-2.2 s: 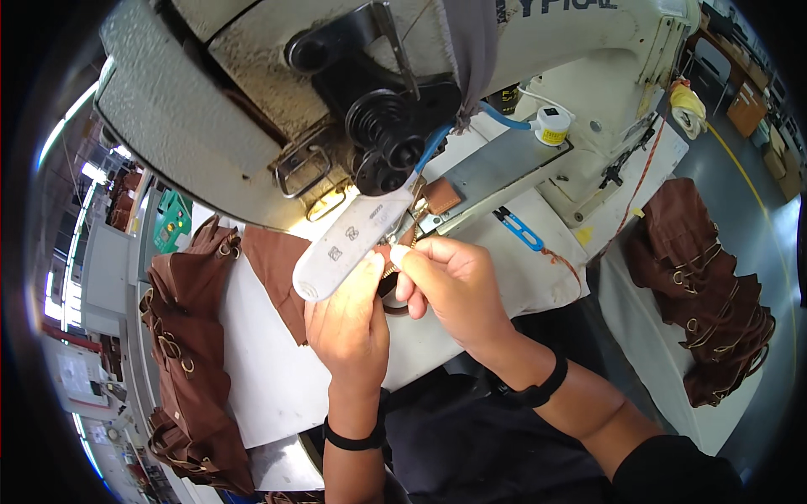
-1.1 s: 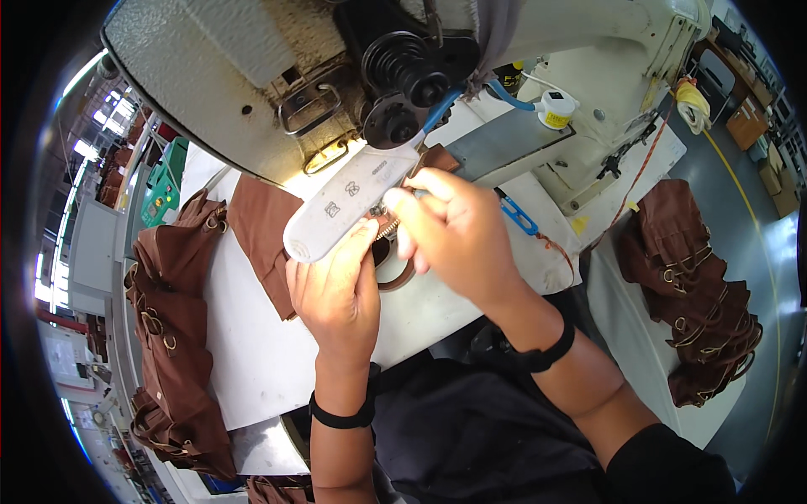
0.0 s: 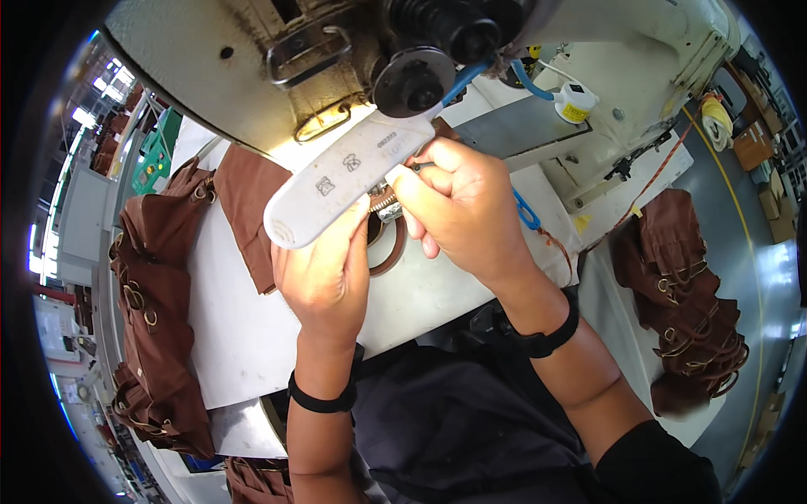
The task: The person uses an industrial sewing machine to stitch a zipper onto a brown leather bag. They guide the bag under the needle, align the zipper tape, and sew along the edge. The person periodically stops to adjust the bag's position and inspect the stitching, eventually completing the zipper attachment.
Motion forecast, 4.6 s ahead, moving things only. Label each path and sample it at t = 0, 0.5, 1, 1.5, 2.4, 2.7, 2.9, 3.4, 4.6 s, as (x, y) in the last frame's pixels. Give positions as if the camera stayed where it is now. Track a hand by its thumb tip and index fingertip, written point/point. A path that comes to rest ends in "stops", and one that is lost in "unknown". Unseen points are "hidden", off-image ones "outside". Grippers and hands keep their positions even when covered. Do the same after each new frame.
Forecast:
brown leather bag with zipper: (255, 208) (256, 213) (251, 200) (270, 179) (265, 186) (252, 195) (259, 195) (256, 190) (248, 174)
sewing machine handwheel: hidden hidden hidden hidden (731, 43) (732, 47) (732, 47) (731, 46) (703, 26)
left hand: (357, 215)/(361, 204) (353, 217)/(357, 202) (336, 226)/(359, 202) (352, 231)/(363, 210) (339, 224)/(354, 204) (339, 220)/(356, 200) (339, 219)/(357, 199) (338, 222)/(356, 200) (390, 169)/(383, 136)
right hand: (396, 173)/(392, 179) (401, 175)/(391, 181) (434, 176)/(424, 157) unknown

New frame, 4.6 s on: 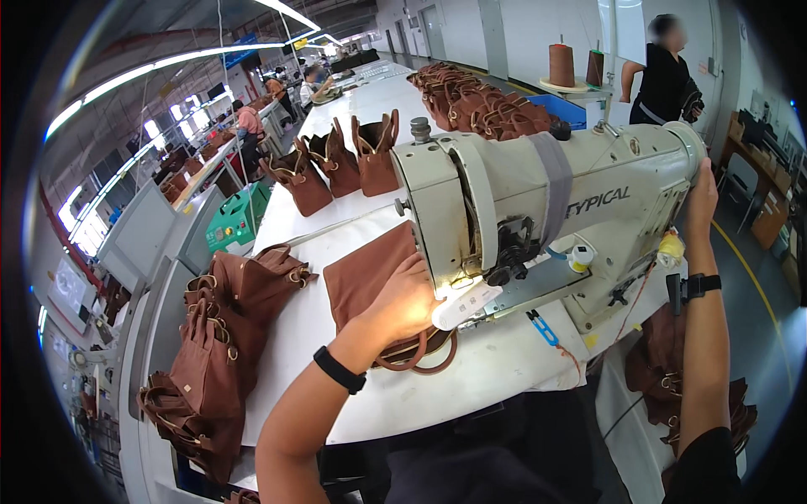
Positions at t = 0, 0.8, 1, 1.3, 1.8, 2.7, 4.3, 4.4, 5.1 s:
brown leather bag with zipper: (368, 280) (395, 369) (404, 381) (437, 404) (436, 404) (427, 402) (422, 390) (426, 389) (440, 379)
left hand: (465, 297)/(462, 275) (425, 311)/(430, 290) (428, 320)/(430, 305) (437, 328)/(435, 319) (432, 311)/(434, 313) (446, 316)/(454, 308) (452, 285)/(451, 280) (453, 284)/(451, 279) (466, 448)/(468, 420)
right hand: (707, 161)/(697, 155) (478, 296)/(466, 303) (476, 300)/(468, 305) (473, 305)/(468, 307) (498, 352)/(478, 352) (474, 376)/(474, 390) (482, 355)/(477, 367) (484, 356)/(479, 366) (499, 405)/(507, 427)

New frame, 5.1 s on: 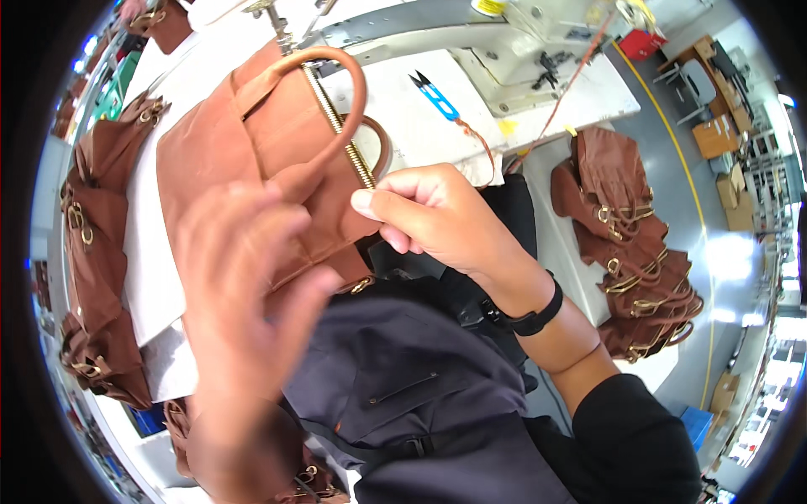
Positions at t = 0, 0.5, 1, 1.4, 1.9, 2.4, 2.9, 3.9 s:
brown leather bag with zipper: (258, 164) (245, 175) (257, 170) (251, 161) (257, 161) (280, 174) (253, 135) (245, 145)
left hand: (313, 278)/(295, 221) (324, 241)/(332, 242) (323, 242)/(330, 246) (326, 246)/(337, 246) (332, 254)/(336, 250) (261, 216)/(266, 104) (353, 251)/(292, 136) (357, 234)/(287, 124)
right hand: (358, 197)/(380, 238) (339, 199)/(353, 241) (340, 208)/(343, 245) (338, 220)/(352, 247) (335, 221)/(343, 254) (343, 220)/(361, 251) (332, 226)/(347, 258) (328, 211)/(349, 240)

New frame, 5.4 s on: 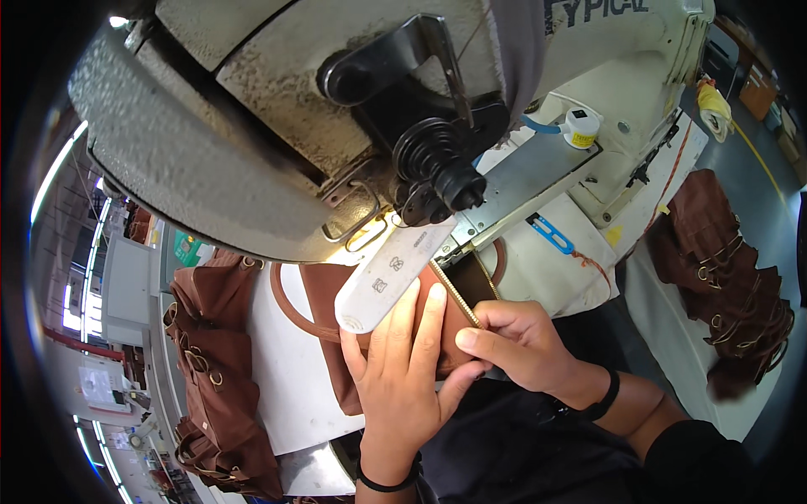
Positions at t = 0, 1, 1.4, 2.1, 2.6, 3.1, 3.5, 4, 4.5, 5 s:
brown leather bag with zipper: (385, 321) (344, 271) (338, 275) (329, 296) (321, 291) (320, 294) (318, 297) (321, 298) (325, 293) (323, 271)
left hand: (484, 356)/(431, 291) (447, 299)/(408, 271) (413, 294)/(412, 278) (411, 285)/(416, 276) (405, 273)/(403, 261) (406, 272)/(407, 262) (402, 269)/(402, 260) (400, 263)/(400, 252) (400, 266)/(405, 252) (397, 275)/(402, 258)
right hand: (466, 334)/(479, 354) (435, 261)/(432, 278) (444, 266)/(437, 280) (438, 270)/(432, 284) (434, 262)/(426, 274) (433, 236)/(431, 249) (430, 234)/(431, 252) (429, 230)/(435, 256) (493, 238)/(477, 215) unknown

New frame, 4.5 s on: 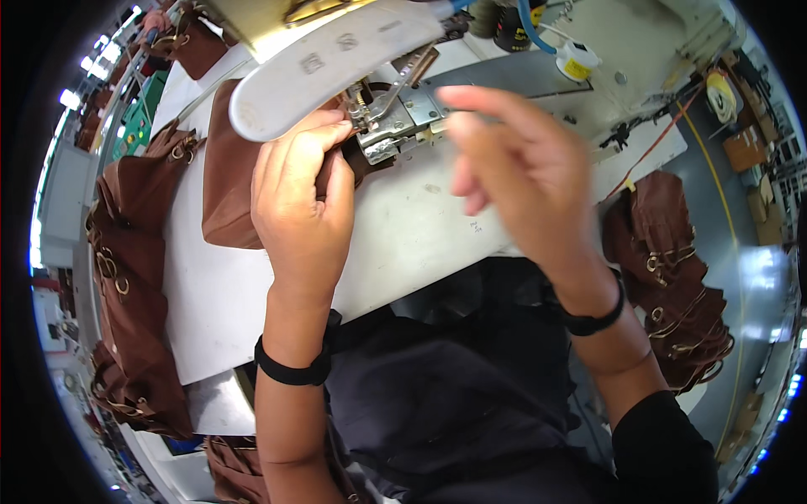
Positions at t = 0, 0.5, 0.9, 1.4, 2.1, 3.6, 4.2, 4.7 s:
brown leather bag with zipper: (242, 170) (247, 147) (255, 136) (245, 151) (230, 170) (238, 170) (290, 193) (289, 235)
left hand: (337, 152)/(347, 133) (330, 163)/(341, 142) (336, 158)/(349, 139) (326, 160)/(347, 129) (324, 158)/(342, 128) (325, 163)/(341, 133) (323, 115)/(343, 101) (337, 134)/(309, 144)

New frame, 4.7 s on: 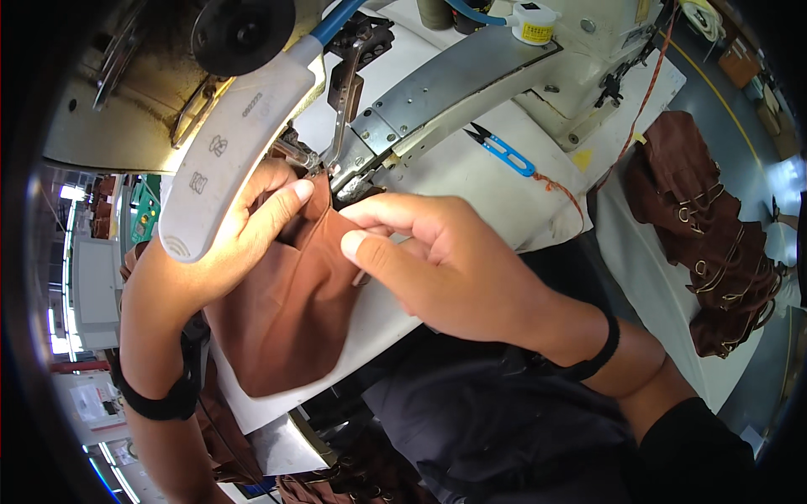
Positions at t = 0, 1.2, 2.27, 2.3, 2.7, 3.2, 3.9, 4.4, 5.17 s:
brown leather bag with zipper: (288, 296) (385, 332) (375, 319) (377, 320) (378, 318) (375, 318) (382, 309) (307, 292) (270, 260)
left hand: (304, 187)/(288, 200) (344, 207)/(342, 209) (360, 215)/(339, 143) (361, 215)/(339, 143) (365, 221)/(339, 138) (363, 218)/(334, 116) (346, 209)/(332, 140) (291, 214)/(286, 184) (345, 268)/(329, 214)
right hand: (355, 247)/(345, 249) (377, 187)/(371, 171) (382, 153)/(366, 153) (381, 155)/(363, 154) (369, 168)/(380, 143) (370, 153)/(363, 139) (361, 145)/(356, 135) (383, 225)/(379, 191) (328, 169)/(386, 242)

